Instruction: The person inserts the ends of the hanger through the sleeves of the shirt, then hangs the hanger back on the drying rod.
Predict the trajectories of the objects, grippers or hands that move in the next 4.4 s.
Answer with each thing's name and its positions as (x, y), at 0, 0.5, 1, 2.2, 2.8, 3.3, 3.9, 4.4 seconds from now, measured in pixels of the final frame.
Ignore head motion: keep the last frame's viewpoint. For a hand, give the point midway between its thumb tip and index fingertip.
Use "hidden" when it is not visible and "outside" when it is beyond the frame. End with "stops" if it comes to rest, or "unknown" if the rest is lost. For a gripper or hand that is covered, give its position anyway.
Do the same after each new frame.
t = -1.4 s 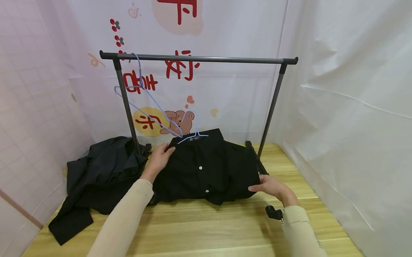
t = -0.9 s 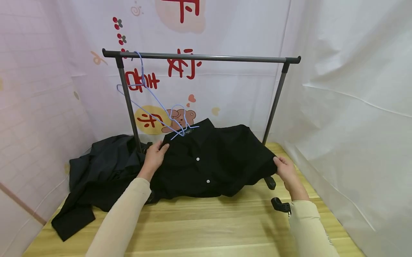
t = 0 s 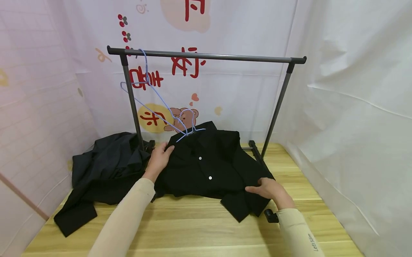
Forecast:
black button-up shirt: (205, 168) (205, 169) (205, 168) (209, 180) (213, 177) (216, 171) (223, 163) (227, 156)
light blue wire hanger: (194, 131) (194, 131) (194, 132) (211, 148) (227, 144) (241, 138) (261, 131) (273, 127)
left hand: (172, 147) (173, 146) (173, 146) (187, 159) (178, 160) (157, 164) (107, 179) (129, 148)
right hand: (255, 186) (259, 195) (289, 172) (245, 164) (261, 165) (273, 165) (287, 163) (291, 164)

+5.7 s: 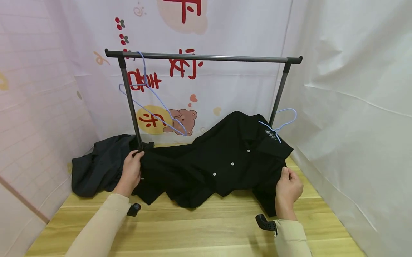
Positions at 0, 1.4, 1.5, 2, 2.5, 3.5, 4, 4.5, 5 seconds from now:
black button-up shirt: (225, 164) (226, 166) (226, 166) (226, 164) (226, 165) (227, 164) (233, 147) (251, 133) (265, 135)
light blue wire hanger: (275, 131) (272, 132) (274, 133) (273, 130) (273, 131) (269, 124) (271, 88) (285, 60) (290, 64)
left hand: (142, 151) (170, 199) (163, 189) (149, 164) (170, 193) (134, 123) (134, 126) stops
right hand: (287, 169) (282, 169) (282, 170) (280, 167) (281, 168) (283, 160) (298, 122) (323, 88) (330, 84)

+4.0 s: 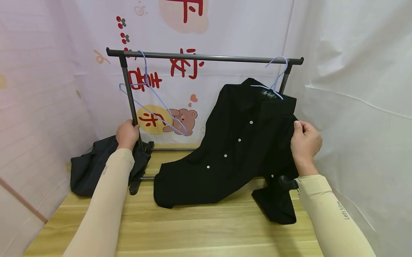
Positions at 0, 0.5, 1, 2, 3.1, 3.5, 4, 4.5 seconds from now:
black button-up shirt: (235, 146) (252, 132) (266, 135) (260, 146) (263, 149) stops
dark gray button-up shirt: (95, 164) (95, 164) (95, 164) (95, 164) (95, 164) (95, 164) (95, 164) (109, 156)
light blue wire hanger: (272, 89) (287, 61) (291, 65) (278, 86) stops
left hand: (135, 126) (135, 126) (135, 126) (135, 125) (135, 127) (128, 135) (118, 150) (117, 171)
right hand: (299, 121) (324, 88) (331, 85) (306, 115) (268, 118) (234, 132) (188, 155) (167, 173)

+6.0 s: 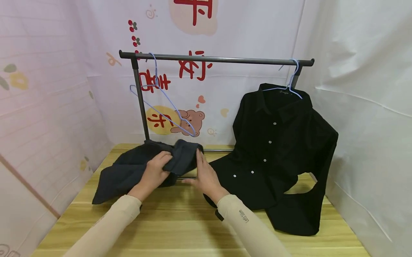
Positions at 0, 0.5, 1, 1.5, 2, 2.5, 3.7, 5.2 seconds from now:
dark gray button-up shirt: (147, 166) (191, 181) (191, 185) (189, 187) (188, 187) (188, 190) (193, 179) (191, 189)
left hand: (173, 162) (200, 161) (175, 182) (180, 196) (179, 197) (183, 187) (151, 155) (188, 172)
right hand: (190, 164) (207, 161) (214, 173) (207, 199) (206, 198) (206, 193) (228, 141) (238, 187)

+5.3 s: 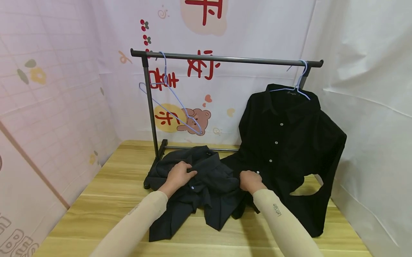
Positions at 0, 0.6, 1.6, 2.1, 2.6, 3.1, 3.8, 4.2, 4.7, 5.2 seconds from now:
light blue wire hanger: (165, 84) (165, 84) (165, 84) (165, 84) (165, 84) (165, 84) (165, 84) (166, 83) (169, 76) (193, 87)
left hand: (195, 170) (188, 160) (190, 152) (185, 168) (177, 185) (177, 190) stops
right hand: (245, 184) (217, 166) (218, 169) (216, 169) (217, 176) (219, 164) (199, 122) (187, 115) (195, 108) (216, 122)

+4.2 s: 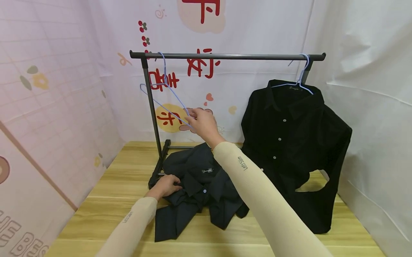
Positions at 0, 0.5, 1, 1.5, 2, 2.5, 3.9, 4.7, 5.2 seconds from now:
light blue wire hanger: (165, 84) (169, 76) (193, 87) (213, 116) (227, 133) (233, 141) (232, 155) (220, 158) (212, 157)
left hand: (181, 189) (180, 190) (181, 189) (181, 189) (181, 188) (181, 189) (185, 177) (193, 175) (198, 171)
right hand: (187, 115) (194, 108) (216, 121) (240, 147) (256, 161) (266, 165) (271, 172) (258, 173) (249, 173)

